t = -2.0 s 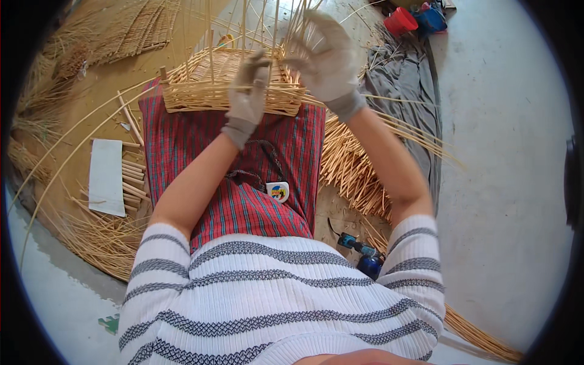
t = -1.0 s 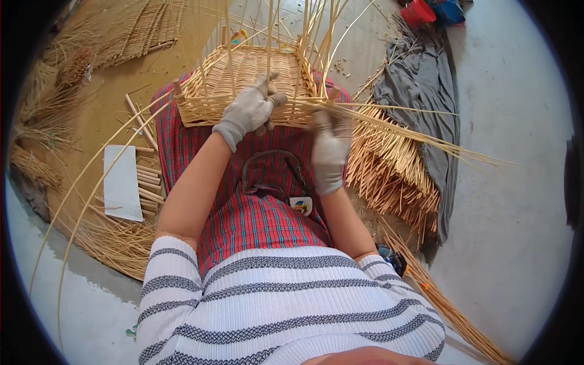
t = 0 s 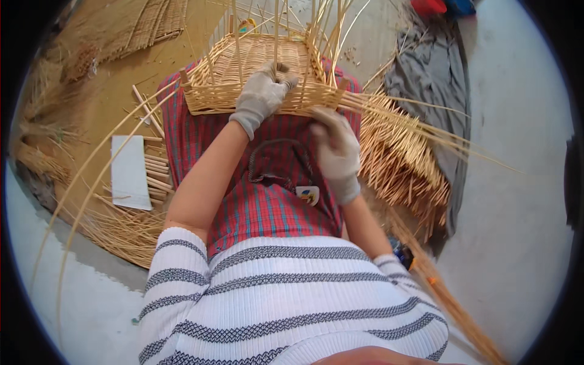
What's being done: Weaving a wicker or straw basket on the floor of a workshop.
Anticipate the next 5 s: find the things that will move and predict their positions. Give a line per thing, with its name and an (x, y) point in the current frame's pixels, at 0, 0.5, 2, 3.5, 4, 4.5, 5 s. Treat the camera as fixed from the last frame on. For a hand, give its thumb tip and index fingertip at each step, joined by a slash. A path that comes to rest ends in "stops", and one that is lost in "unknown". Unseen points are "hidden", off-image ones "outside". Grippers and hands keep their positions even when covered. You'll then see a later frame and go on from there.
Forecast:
rectangular wicker basket: (257, 75) (279, 77) (263, 73) (277, 75) (273, 77) (261, 80) (257, 72)
long wicker weaving strand: (91, 196) (100, 215) (244, 33) (214, 19) (203, 20) (263, 37) (292, 96)
left hand: (294, 91)/(287, 88) (168, 63)/(189, 63) (206, 89)/(194, 82) (203, 82)/(197, 75) (199, 81)/(202, 74) (203, 103)/(191, 90) (217, 75)/(208, 71)
right hand: (314, 131)/(320, 108) (169, 168)/(150, 143) (335, 100)/(337, 91) (221, 22)/(222, 27) (215, 26)/(208, 13) (250, 54)/(237, 41) (278, 80)/(269, 69)

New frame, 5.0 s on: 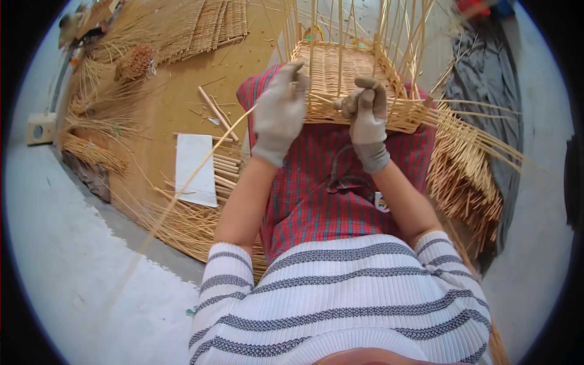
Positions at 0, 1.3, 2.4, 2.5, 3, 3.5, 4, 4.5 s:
long wicker weaving strand: (374, 108) (417, 33) hidden hidden hidden hidden hidden hidden
long wicker weaving strand: (178, 194) (178, 194) (365, 97) (365, 97) (362, 117) (283, 15) (290, 23) (407, 102)
left hand: (307, 84)/(297, 79) (375, 92)/(371, 86) (258, 50)/(293, 59) (254, 50)/(291, 57) (290, 108)/(298, 85) (296, 91)/(295, 83) (295, 85)/(293, 78) (286, 75)/(275, 67)
right hand: (366, 93)/(358, 83) (423, 58)/(429, 40) (350, 101)/(336, 110) (373, 85)/(353, 96) (366, 129)/(332, 147) (289, 16)/outside (284, 21)/outside (409, 112)/(407, 104)

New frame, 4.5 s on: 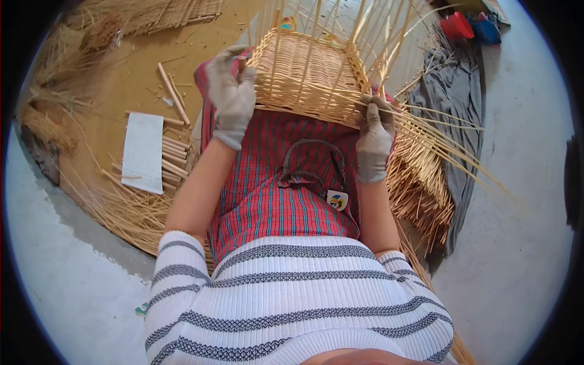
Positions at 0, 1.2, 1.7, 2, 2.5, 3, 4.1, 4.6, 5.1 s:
rectangular wicker basket: (308, 80) (313, 76) (316, 82) (325, 80) (320, 87) (334, 87) (334, 90) (356, 48) (364, 64)
long wicker weaving strand: (374, 102) (437, 105) (388, 116) (295, 79) hidden hidden hidden hidden hidden
left hand: (252, 58)/(242, 48) (365, 94)/(354, 85) (392, 117)/(393, 90) (333, 65)/(334, 67) (386, 89)/(404, 54) (328, 102)/(364, 61) (281, 97)/(301, 54) outside/(307, 3) (314, 13)/(315, 27)
right hand: (373, 112)/(373, 105) (453, 79)/(457, 69) (375, 126)/(374, 103) (377, 100)/(398, 74) (379, 90)/(389, 83) (346, 113)/(376, 63) (310, 98)/(324, 51) (422, 40)/(423, 39) (424, 61)/(421, 64)

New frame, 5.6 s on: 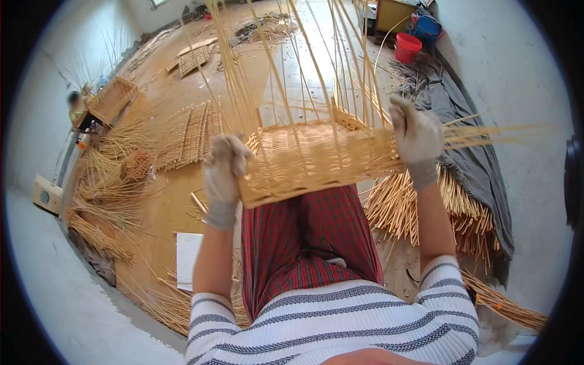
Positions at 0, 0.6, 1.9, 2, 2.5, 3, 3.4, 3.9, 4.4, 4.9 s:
rectangular wicker basket: (319, 160) (320, 160) (302, 150) (300, 158) (295, 137) (293, 141) (293, 164) (298, 181) (301, 184) (318, 185)
left hand: (219, 135)/(243, 144) (205, 185)/(162, 176) (249, 188)/(245, 166) (258, 184)/(256, 163) (263, 136)/(255, 128) (265, 154)/(257, 145) (262, 186)/(260, 174) (273, 205)/(269, 186) (272, 161)/(265, 153) (309, 208)/(304, 193)
right hand: (394, 111)/(399, 103) (425, 181)/(445, 167) (345, 166)/(355, 146) (337, 162)/(343, 143) (315, 129)/(331, 113) (322, 140)/(337, 123) (324, 181)/(341, 159) (330, 198)/(342, 177) (259, 121)/(263, 110) (396, 211)/(395, 207)

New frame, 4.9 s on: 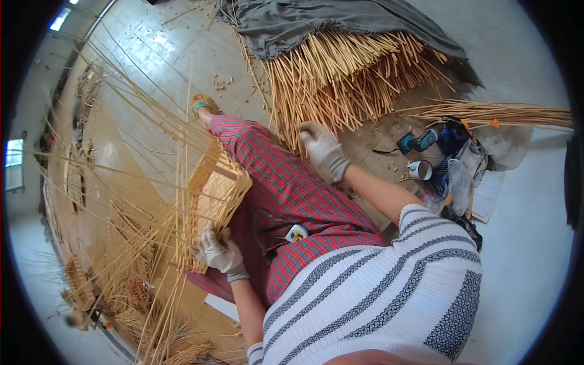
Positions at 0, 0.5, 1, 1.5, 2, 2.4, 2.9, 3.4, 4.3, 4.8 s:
rectangular wicker basket: (212, 205) (213, 196) (219, 191) (217, 191) (219, 194) (218, 193) (213, 196) (209, 210) stops
small bunch of wicker rods: hidden hidden hidden hidden (303, 60) (292, 58) (304, 52) (274, 175) (238, 246) (228, 261)
left hand: (227, 228)/(211, 223) (225, 230)/(210, 226) (228, 236)/(209, 233) (227, 235)/(211, 233) (229, 235)/(211, 234) (231, 235)/(211, 233) (228, 230)/(212, 227) (271, 192)/(290, 189) (220, 290)/(213, 279) (256, 236)/(246, 226)
right hand: (302, 135)/(298, 131) (322, 90)/(327, 81) (316, 73)/(318, 78) (313, 63)/(310, 77) (307, 76)/(318, 70) (301, 78)/(307, 79) (314, 64)/(321, 66) (274, 228)/(268, 239) (269, 217)/(265, 220) (237, 205)/(223, 195)

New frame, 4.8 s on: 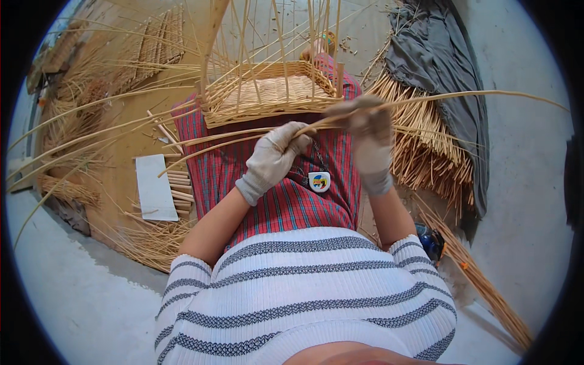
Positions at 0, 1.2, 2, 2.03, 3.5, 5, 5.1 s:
single wicker rod: (401, 102) (330, 25) (331, 42) (331, 42) (326, 35) stops
left hand: (311, 147)/(313, 132) (313, 94)/(303, 94) (336, 112)/(341, 93) (336, 113)/(341, 93) (328, 110)/(329, 91) (252, 126)/(253, 119) (247, 122)/(249, 117)
right hand: (359, 112)/(360, 95) (331, 17)/(330, 11) (324, 64)/(326, 62) (325, 60)/(325, 60) (314, 90)/(309, 73) (366, 105)/(369, 95) (379, 99)/(383, 90)

